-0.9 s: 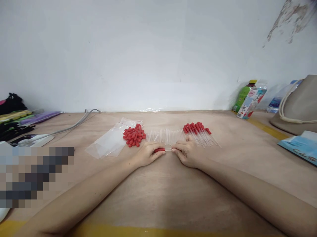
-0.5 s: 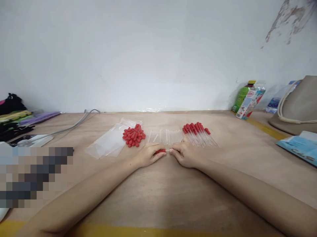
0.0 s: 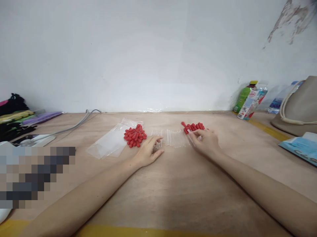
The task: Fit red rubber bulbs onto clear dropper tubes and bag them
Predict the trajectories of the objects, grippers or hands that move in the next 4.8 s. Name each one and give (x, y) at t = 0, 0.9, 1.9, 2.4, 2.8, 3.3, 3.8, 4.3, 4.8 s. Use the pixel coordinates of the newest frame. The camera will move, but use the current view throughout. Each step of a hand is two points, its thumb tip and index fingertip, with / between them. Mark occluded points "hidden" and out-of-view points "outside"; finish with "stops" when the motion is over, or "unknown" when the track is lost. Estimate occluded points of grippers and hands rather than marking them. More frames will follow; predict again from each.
red rubber bulb: hidden hidden (139, 125) (150, 127) (161, 142) (160, 142) (162, 149) (162, 149) (197, 119)
clear dropper tube: hidden hidden (178, 136) (176, 134) (172, 141) (170, 144) (171, 148) (170, 149) (202, 128)
left hand: (162, 150)/(163, 138) (153, 136)/(152, 133) (139, 127)/(138, 125) (150, 127)/(151, 126) (163, 144)/(160, 140) (163, 144)/(164, 143) (166, 150)/(166, 149) (166, 151)/(167, 149) (160, 147)/(155, 152)
right hand: (191, 134)/(191, 137) (187, 135)/(189, 140) (182, 138)/(179, 135) (183, 139)/(176, 135) (177, 143)/(174, 142) (175, 146)/(171, 145) (176, 148)/(172, 149) (172, 149)/(173, 154) (201, 129)/(200, 130)

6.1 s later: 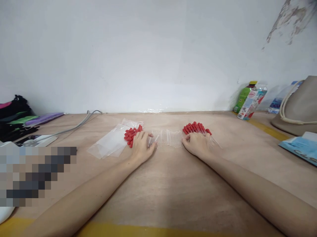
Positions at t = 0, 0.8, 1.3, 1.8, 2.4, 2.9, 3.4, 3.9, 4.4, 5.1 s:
red rubber bulb: hidden hidden hidden hidden (160, 140) (159, 144) (160, 150) (161, 152) (168, 134) (183, 131)
clear dropper tube: hidden (178, 133) (179, 133) (178, 133) (171, 141) (169, 146) (171, 150) (170, 152) (177, 140) (188, 139)
left hand: (155, 142)/(153, 138) (143, 134)/(142, 138) (140, 129)/(141, 131) unknown
right hand: (186, 138)/(188, 144) (183, 137)/(185, 138) (183, 137)/(181, 135) (183, 138)/(180, 135) (177, 144)/(174, 144) (174, 149)/(172, 151) (177, 149)/(173, 151) (173, 151)/(175, 157) (180, 142)/(178, 143) (191, 133)/(194, 140)

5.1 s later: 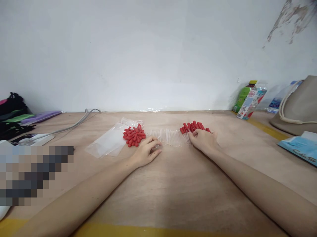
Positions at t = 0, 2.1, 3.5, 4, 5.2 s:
red rubber bulb: hidden hidden (158, 143) (159, 148) (188, 122)
clear dropper tube: hidden (172, 137) (168, 145) (169, 147) (192, 130)
right hand: (190, 132)/(193, 139) (180, 138)/(175, 135) (174, 146)/(172, 148) (175, 147)/(174, 150) (192, 131)/(194, 136)

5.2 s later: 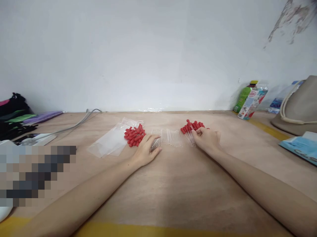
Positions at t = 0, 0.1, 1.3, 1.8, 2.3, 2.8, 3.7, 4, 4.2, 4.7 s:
red rubber bulb: hidden hidden hidden hidden (142, 131) (149, 128) (158, 141) (160, 144) (160, 146) (160, 149)
clear dropper tube: hidden hidden hidden hidden (178, 130) (176, 133) (169, 143) (170, 145) (170, 146) (169, 148)
left hand: (159, 147)/(161, 138) (160, 148)/(162, 139) (155, 142)/(151, 136) (145, 135)/(143, 134) (144, 132)/(144, 134) (148, 130)/(149, 127) (162, 143)/(162, 141) (163, 146)/(164, 146) (164, 148)/(165, 147) (165, 150)/(166, 149)
right hand: (193, 131)/(194, 136) (195, 131)/(195, 133) (181, 138)/(182, 140) (181, 137)/(183, 141) (181, 135)/(182, 138) (181, 136)/(177, 135) (174, 144)/(171, 146) (174, 144)/(171, 146) (175, 145)/(173, 147) (172, 147)/(173, 153)

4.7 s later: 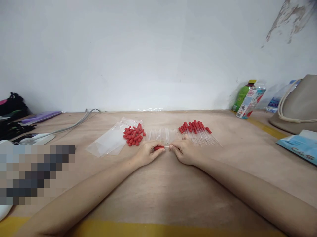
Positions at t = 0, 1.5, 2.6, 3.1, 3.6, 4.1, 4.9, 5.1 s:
red rubber bulb: (159, 148) (179, 127) hidden hidden hidden hidden hidden hidden
clear dropper tube: (168, 147) (185, 135) hidden hidden hidden hidden hidden hidden
red rubber bulb: hidden hidden hidden (139, 133) (155, 139) (156, 140) (158, 146) (158, 147)
clear dropper tube: hidden hidden (173, 133) (172, 134) (168, 137) (167, 141) (167, 145) (168, 146)
left hand: (164, 149)/(165, 149) (156, 142)/(154, 139) (141, 131)/(142, 131) (143, 133)/(139, 136) (159, 140)/(158, 138) (161, 143)/(160, 142) (163, 148)/(163, 147) (163, 149)/(163, 148)
right hand: (171, 146)/(172, 152) (186, 132)/(188, 134) (178, 136)/(177, 137) (177, 137)/(174, 137) (174, 139)/(172, 140) (172, 141)/(171, 142) (174, 144)/(172, 147) (174, 145)/(172, 147)

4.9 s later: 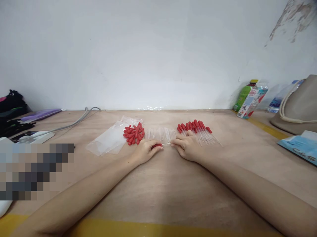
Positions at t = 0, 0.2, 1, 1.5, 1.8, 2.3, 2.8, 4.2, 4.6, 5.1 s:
red rubber bulb: (158, 145) (158, 146) (159, 149) (169, 126) (185, 123) hidden hidden hidden hidden hidden
clear dropper tube: (167, 144) (168, 145) (168, 148) (177, 132) (192, 129) hidden hidden hidden hidden hidden
left hand: (163, 147)/(163, 147) (163, 148)/(163, 148) (164, 151)/(164, 150) (158, 143)/(157, 135) (156, 143)/(155, 136) (149, 134)/(147, 132) (140, 131)/(139, 130) (158, 146)/(158, 140) (156, 155)/(152, 146) (152, 139)/(157, 136)
right hand: (174, 144)/(172, 146) (174, 144)/(172, 146) (170, 146)/(173, 152) (180, 135)/(177, 134) (192, 127)/(191, 129) (186, 132)/(188, 134) (171, 139)/(174, 138) (177, 136)/(177, 136) (175, 134)/(175, 132) (175, 134)/(172, 132)

